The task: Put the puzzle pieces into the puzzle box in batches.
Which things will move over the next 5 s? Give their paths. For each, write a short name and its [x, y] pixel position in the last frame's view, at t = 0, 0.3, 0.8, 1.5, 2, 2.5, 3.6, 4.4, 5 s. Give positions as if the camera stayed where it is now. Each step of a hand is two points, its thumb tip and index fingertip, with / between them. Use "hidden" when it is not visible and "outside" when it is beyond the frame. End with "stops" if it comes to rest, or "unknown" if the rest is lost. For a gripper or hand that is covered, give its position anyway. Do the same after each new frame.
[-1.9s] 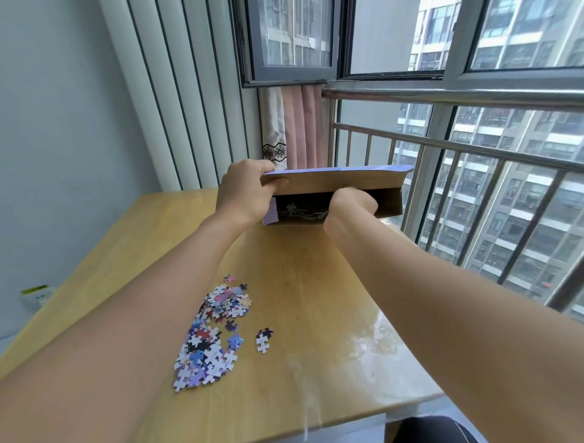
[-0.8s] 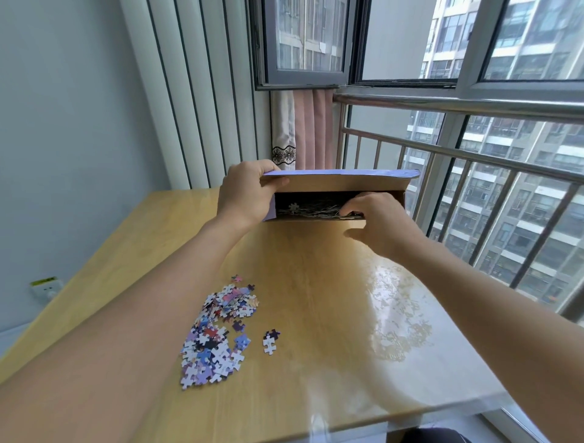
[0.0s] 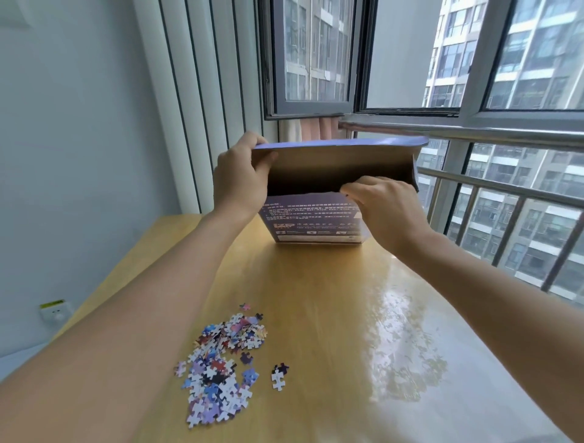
purple puzzle box: [330, 187] [336, 230] [319, 259] [319, 259] [319, 259] [319, 259] [319, 259] [338, 245] [345, 235]
handful of puzzle pieces: [234, 336] [234, 336] [234, 336] [216, 362] [212, 361] [200, 356] [254, 339] [338, 296] [337, 254]
handful of puzzle pieces: [216, 384] [216, 384] [216, 384] [225, 371] [215, 372] [230, 373] stops
left hand: [273, 150]/[269, 148] [280, 216]/[279, 217] [246, 325]/[235, 292] [242, 404]/[210, 312] [220, 376]/[195, 325] [218, 366]/[208, 341] [226, 302]/[243, 295] [286, 244]/[278, 257] [290, 221]/[275, 234]
right hand: [353, 202]/[342, 191] [346, 254]/[332, 248] [273, 376]/[275, 354] [201, 335]/[226, 321] [224, 411]/[243, 333] [212, 390]/[221, 338] [246, 335]/[244, 324] [322, 282]/[325, 275] [334, 240]/[331, 228]

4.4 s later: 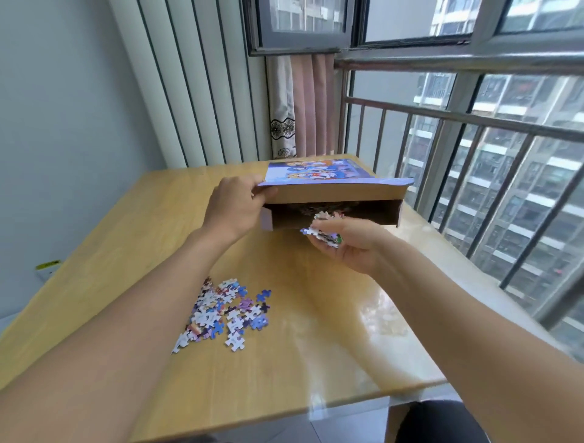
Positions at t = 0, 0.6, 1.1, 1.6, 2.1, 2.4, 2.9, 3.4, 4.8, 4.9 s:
purple puzzle box: [328, 189] [336, 177] [333, 176] [332, 160] [317, 145] [316, 155] [301, 210] stops
handful of puzzle pieces: [324, 234] [321, 187] [303, 181] [303, 181] [303, 181] [303, 181] hidden hidden hidden hidden
handful of puzzle pieces: [224, 312] [224, 312] [224, 312] [224, 312] [224, 312] [224, 312] [224, 312] [201, 306] [155, 281] [153, 290]
left hand: [272, 188]/[262, 202] [274, 161]/[258, 176] [266, 159]/[249, 177] [257, 141]/[253, 155] [232, 118]/[233, 125] [238, 140]/[236, 149] [220, 268]/[199, 254] [236, 325]/[218, 271] [162, 275]/[172, 270] [157, 276]/[174, 270]
right hand: [310, 226]/[314, 219] [323, 181]/[320, 169] [335, 205]/[330, 184] [351, 196]/[337, 198] [324, 162]/[312, 160] [320, 183]/[312, 189] [244, 334]/[265, 302] [217, 311]/[211, 290] [157, 286]/[151, 270] [162, 282]/[150, 269]

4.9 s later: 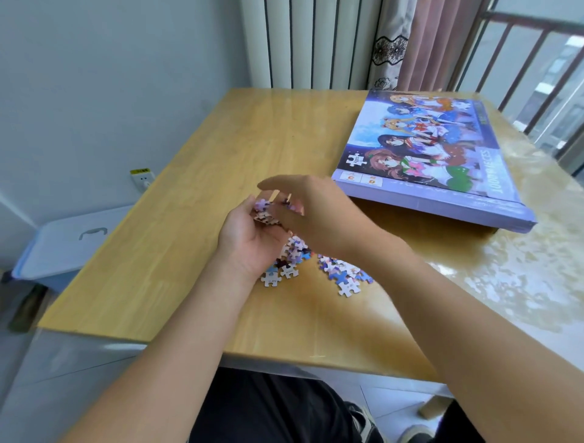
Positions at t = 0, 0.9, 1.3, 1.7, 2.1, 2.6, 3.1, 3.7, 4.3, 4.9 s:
handful of puzzle pieces: [267, 211] [273, 218] [275, 219] [268, 217] [267, 220] [268, 221] [275, 222] [252, 220] [240, 226] [246, 228]
left hand: [258, 198]/[277, 194] [257, 198]/[282, 191] [260, 201]/[287, 196] [252, 197]/[277, 190] [244, 197]/[277, 190] [247, 199]/[280, 192] [257, 198]/[289, 194] [236, 206]/[262, 194] [223, 212]/[250, 198] [227, 210]/[253, 199]
right hand: [272, 205]/[258, 188] [335, 265]/[334, 248] [275, 208]/[280, 193] [349, 307]/[342, 257] [348, 282]/[350, 269] [347, 283]/[349, 269] [298, 211]/[296, 204] [340, 291]/[340, 265] [299, 255]/[293, 235] [265, 203]/[263, 190]

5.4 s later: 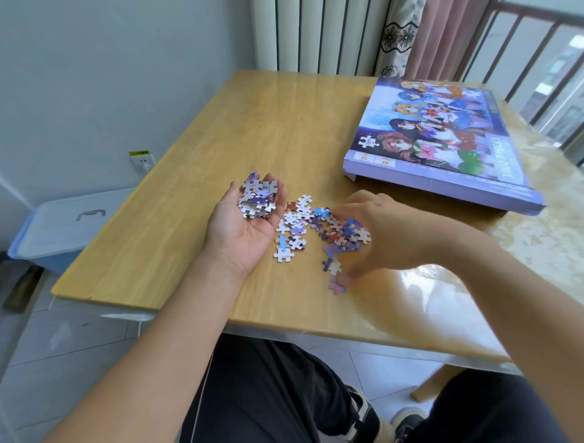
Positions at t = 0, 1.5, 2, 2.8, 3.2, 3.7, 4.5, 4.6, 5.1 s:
purple puzzle box: [438, 135] [438, 135] [461, 100] [459, 108] [448, 120] [440, 129] [430, 139] stops
handful of puzzle pieces: [257, 196] [340, 192] [428, 144] [444, 127] [419, 154] hidden hidden hidden hidden
handful of puzzle pieces: [315, 230] [315, 230] [315, 230] [315, 230] [315, 230] [315, 230] [325, 228] [320, 227] [300, 236]
left hand: [240, 181]/[268, 177] [337, 184]/[349, 171] [417, 139]/[434, 130] [406, 86]/[435, 73] [379, 127]/[397, 111] [303, 166]/[307, 171] [339, 241]/[329, 195] [331, 233]/[321, 189] [257, 187]/[275, 176]
right hand: [338, 288]/[331, 222] [427, 203]/[408, 152] [540, 95]/[550, 95] [529, 105]/[533, 118] [497, 131]/[485, 146] [421, 182]/[414, 155] [339, 236]/[340, 209] [331, 243]/[342, 204] [281, 257]/[296, 214]

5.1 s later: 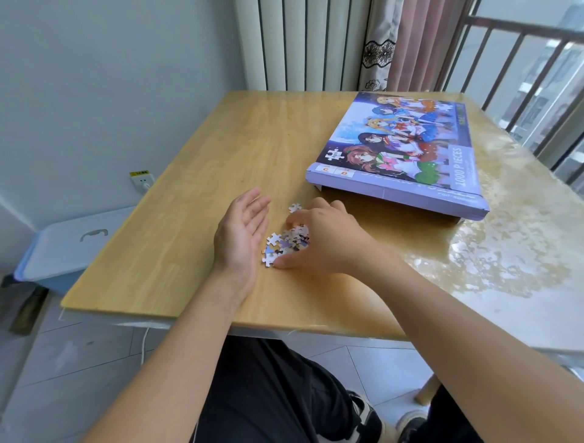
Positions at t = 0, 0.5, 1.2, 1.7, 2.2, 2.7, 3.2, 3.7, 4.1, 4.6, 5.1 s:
handful of puzzle pieces: [288, 243] [302, 240] [246, 214] [247, 218] [260, 206] [250, 210] [260, 223] [270, 231] [273, 234] [271, 234] [247, 231]
left hand: [245, 200]/[262, 189] [238, 196]/[258, 186] [233, 199]/[262, 187] [236, 201]/[252, 188] [247, 189]/[267, 179] [242, 194]/[259, 182] [243, 200]/[265, 192] [255, 205]/[277, 198] [258, 206]/[281, 200] [258, 206]/[280, 200] [237, 210]/[255, 196]
right hand: [271, 263]/[284, 223] [311, 242]/[306, 235] [261, 200]/[259, 197] [328, 260]/[331, 235] [325, 232]/[322, 224] [304, 218]/[327, 211] [337, 258]/[336, 245] [344, 259]/[343, 242] [346, 255]/[345, 240] [353, 255]/[352, 241] [330, 262]/[324, 230]

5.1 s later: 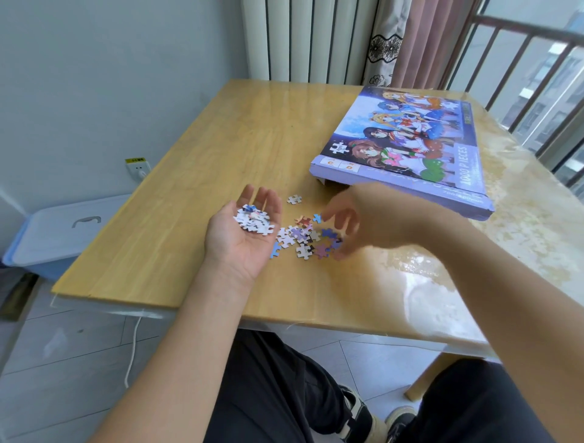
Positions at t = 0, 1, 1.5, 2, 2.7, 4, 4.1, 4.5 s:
handful of puzzle pieces: [255, 220] [270, 216] [254, 214] [245, 223] [261, 227] [255, 226] [261, 227] [243, 227]
left hand: [239, 200]/[258, 187] [251, 195]/[277, 183] [237, 200]/[257, 182] [226, 205]/[251, 192] [241, 205]/[267, 193] [239, 208]/[260, 194] [243, 207]/[265, 194] [227, 209]/[247, 194]
right hand: [333, 257]/[327, 224] [334, 253]/[343, 240] [291, 178]/[282, 171] [313, 245]/[297, 233] [314, 244]/[315, 239] [317, 245]/[318, 229] [301, 218]/[309, 207] [307, 259]/[306, 239]

